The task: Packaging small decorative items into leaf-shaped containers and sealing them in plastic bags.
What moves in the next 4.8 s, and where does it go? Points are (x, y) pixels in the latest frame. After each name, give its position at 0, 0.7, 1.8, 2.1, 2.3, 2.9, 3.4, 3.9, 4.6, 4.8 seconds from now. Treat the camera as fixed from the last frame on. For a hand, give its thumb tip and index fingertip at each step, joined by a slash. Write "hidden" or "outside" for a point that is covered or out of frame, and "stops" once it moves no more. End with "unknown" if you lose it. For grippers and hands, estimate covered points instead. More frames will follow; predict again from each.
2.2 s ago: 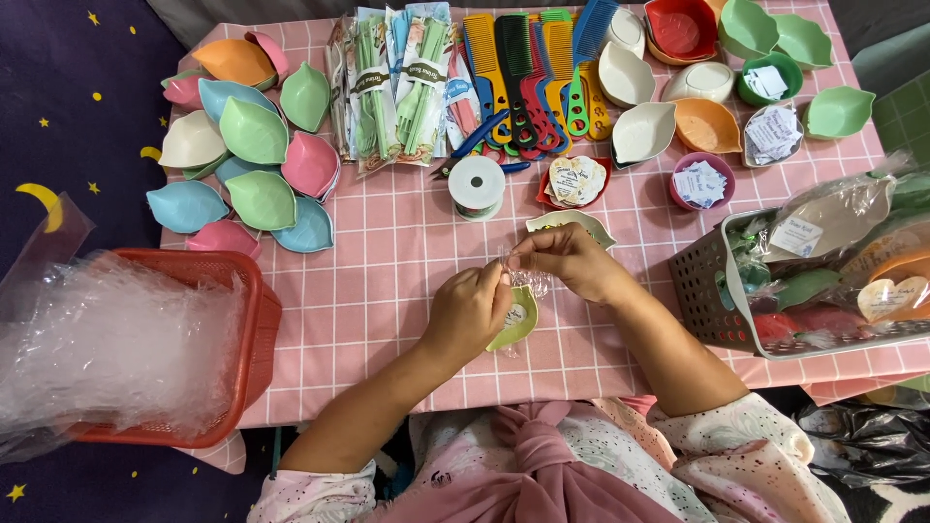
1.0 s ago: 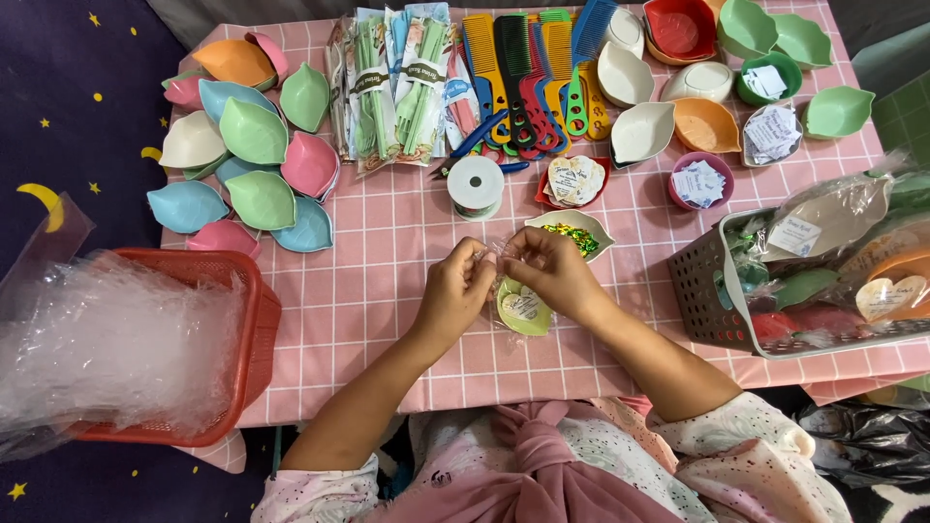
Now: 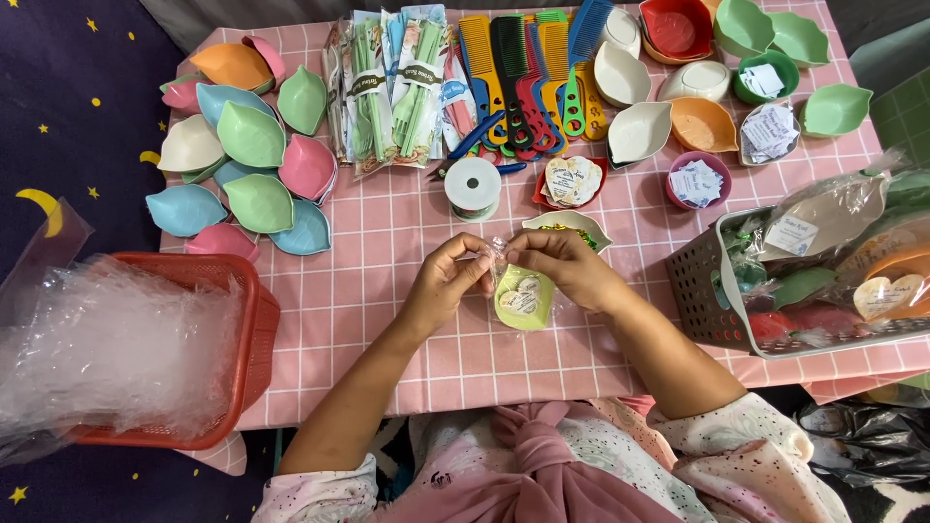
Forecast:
green leaf dish with heart tag in clear bag: (523, 296) (517, 293) (508, 296) (497, 305) (490, 313) (489, 302) (491, 273) (488, 278) (476, 275) (477, 272)
left hand: (487, 259)/(492, 252) (488, 260)/(491, 254) (487, 258)/(482, 241) (498, 265)/(502, 239) (501, 268)/(509, 255) (478, 258)/(481, 250) (462, 239)/(461, 232) (462, 245)/(462, 236) (441, 237)/(448, 229) (440, 232)/(449, 229)
right hand: (510, 260)/(503, 267) (502, 260)/(500, 256) (495, 263)/(499, 266) (499, 259)/(505, 263) (504, 256)/(514, 266) (509, 246)/(513, 248) (469, 298)/(494, 236) (468, 307)/(481, 252) (573, 226)/(574, 224) (574, 234)/(574, 230)

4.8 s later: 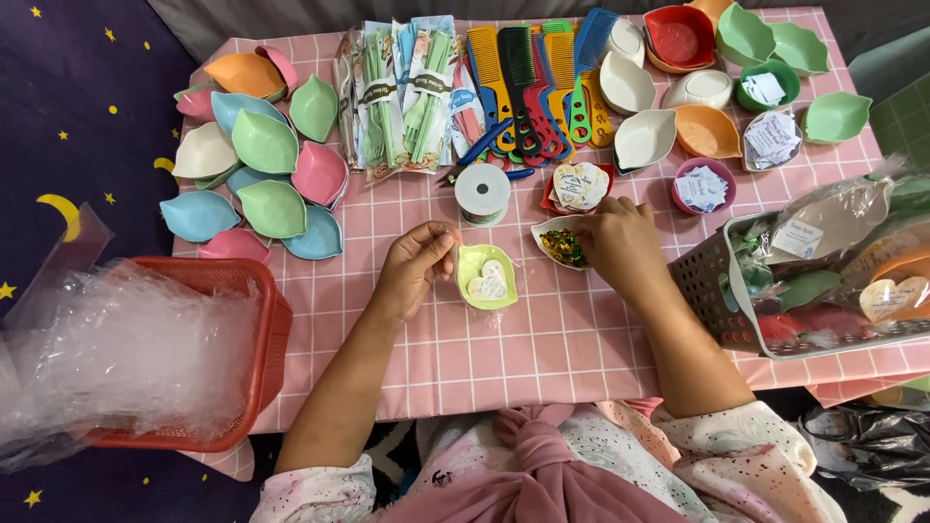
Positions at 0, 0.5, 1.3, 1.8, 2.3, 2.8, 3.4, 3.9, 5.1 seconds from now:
green leaf dish with heart tag in clear bag: (487, 278) (487, 283) (491, 287) (517, 301) (520, 298) (520, 304) (517, 309) (499, 303) (499, 300)
green metallic twist tie: hidden hidden (570, 226) (501, 271) (504, 267) hidden hidden hidden hidden
left hand: (451, 238)/(459, 235) (453, 241)/(463, 239) (462, 244)/(469, 241) (493, 260)/(500, 257) (503, 271)/(506, 253) (504, 276)/(510, 259) (503, 275)/(493, 249) (505, 266)/(500, 258) (498, 264)/(493, 264)
right hand: (582, 240)/(582, 236) (563, 240)/(566, 236) (578, 226)/(567, 220) (508, 271)/(518, 232) (510, 269)/(516, 231) (512, 268)/(518, 219) (499, 274)/(494, 249) (504, 265)/(496, 258) (507, 255)/(504, 255)

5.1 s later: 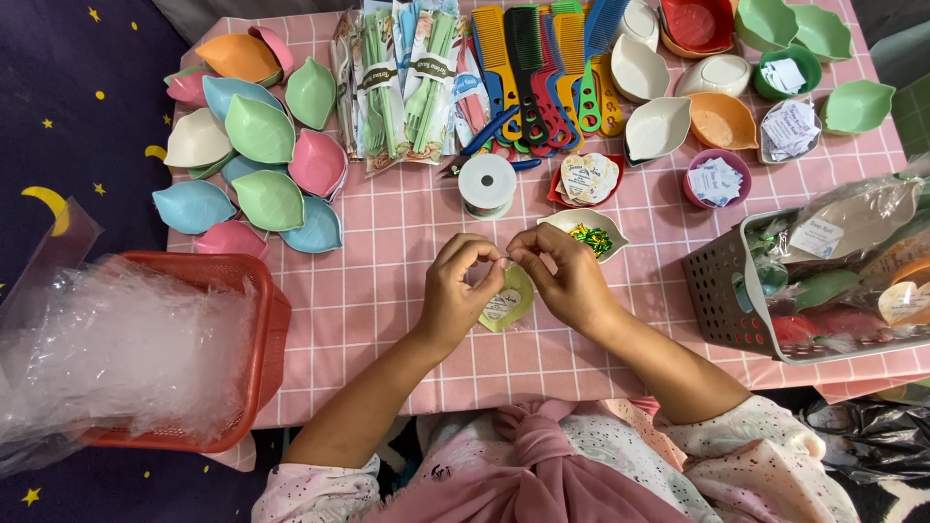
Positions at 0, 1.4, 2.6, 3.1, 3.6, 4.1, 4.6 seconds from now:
green metallic twist tie: hidden (506, 272) (507, 249) (509, 256) (504, 254) (511, 255) hidden
left hand: (503, 260)/(498, 261) (498, 268)/(514, 268) (504, 256)/(503, 247) (506, 257)/(506, 250) (508, 264)/(509, 252) (514, 267)/(512, 262) (527, 276)/(523, 270)
right hand: (513, 252)/(510, 252) (510, 273)/(503, 266) (516, 257)/(513, 242) (513, 259)/(508, 253) (514, 254)/(509, 249) (512, 246)/(513, 251) (510, 257)/(518, 264)

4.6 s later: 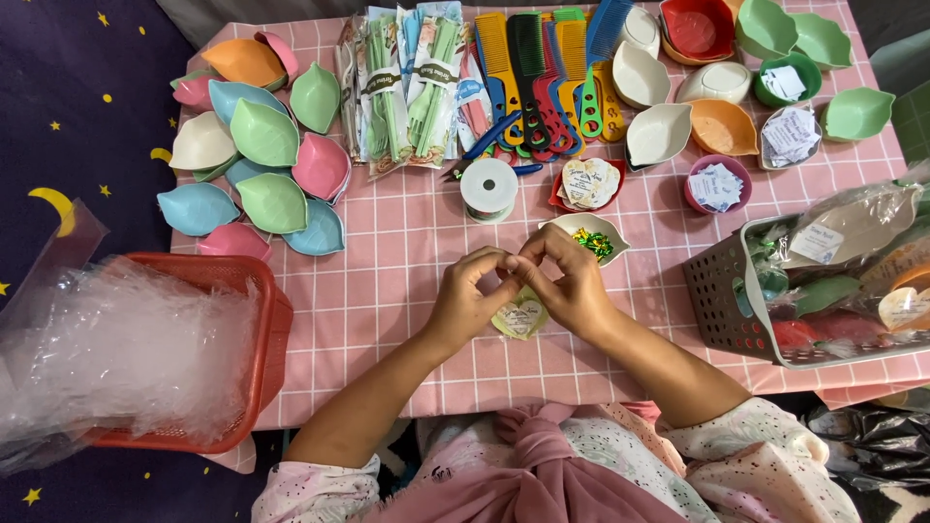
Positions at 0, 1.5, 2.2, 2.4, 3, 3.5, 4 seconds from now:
right hand: (509, 259)/(518, 266) (518, 271)/(523, 271) (522, 273)/(527, 266) (525, 266)/(529, 268) (510, 270)/(507, 266) (515, 261)/(521, 264) (513, 260)/(514, 261)

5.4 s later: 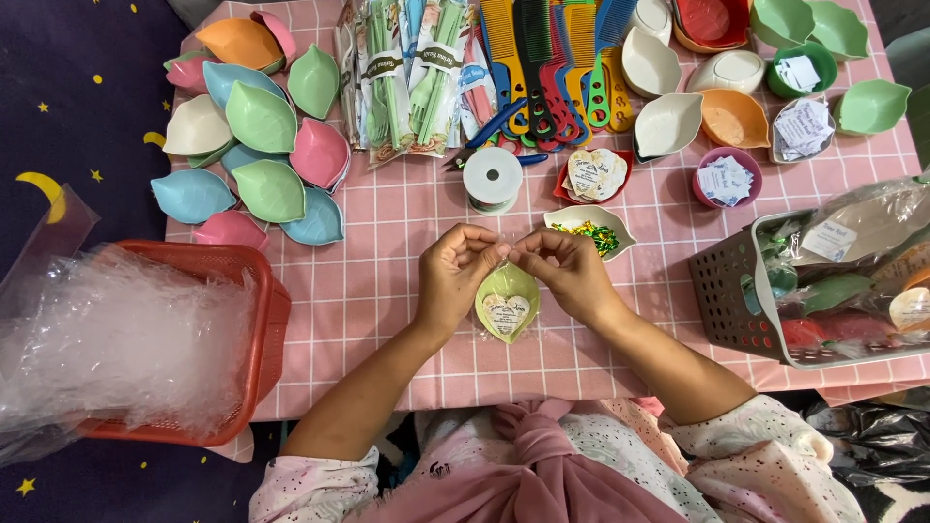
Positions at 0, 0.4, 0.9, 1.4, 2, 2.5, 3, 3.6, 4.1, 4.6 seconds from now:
green leaf dish with heart tag in clear bag: (506, 302) (505, 292) (501, 300) (504, 303) (505, 290) (527, 290) (523, 298) (518, 302) (526, 296) (516, 295)
left hand: (505, 244)/(495, 236) (513, 252)/(507, 246) (517, 258)/(513, 252) (522, 268)/(520, 260) (504, 248)/(497, 240) (505, 244)/(503, 248) (506, 246)/(509, 251) (497, 240)/(502, 244) (503, 248)/(506, 237) (499, 248)/(492, 242)
right hand: (508, 262)/(506, 257) (517, 243)/(511, 245) (514, 254)/(516, 234) (512, 253)/(510, 252) (510, 258)/(514, 244) (505, 258)/(515, 251) (509, 265)/(519, 260) (507, 267)/(502, 263) (512, 254)/(518, 250) (506, 253)/(510, 255)

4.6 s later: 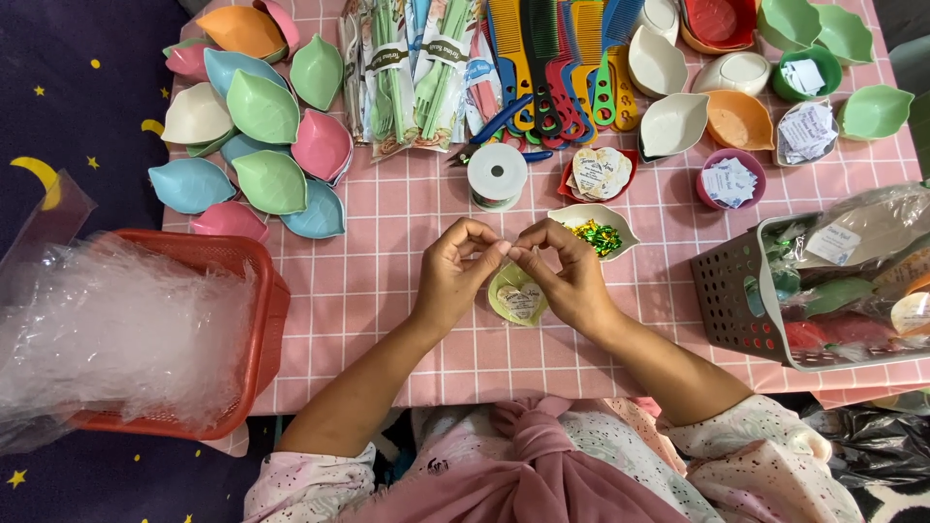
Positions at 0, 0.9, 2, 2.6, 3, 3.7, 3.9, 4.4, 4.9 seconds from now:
green leaf dish with heart tag in clear bag: (519, 293) (525, 301) (523, 308) (524, 303) (524, 292) (535, 276) (534, 277) (529, 275) (534, 264)
green metallic twist tie: (509, 254) hidden hidden hidden (514, 258) (551, 222) (554, 222) (558, 212) (587, 241)
left hand: (503, 245)/(496, 240) (513, 247)/(514, 249) (516, 257)/(508, 241) (508, 250)/(507, 250) (503, 247)/(500, 222) (522, 294)/(530, 255) (520, 294)/(528, 252) (481, 297)/(563, 286) (485, 267)/(519, 254)
right hand: (510, 251)/(514, 253) (509, 264)/(515, 260) (503, 274)/(506, 270) (506, 263)/(508, 269) (523, 253)/(518, 253) (566, 210)/(562, 215) (542, 252)/(556, 230) (548, 232)/(552, 224) (567, 253)/(570, 249)

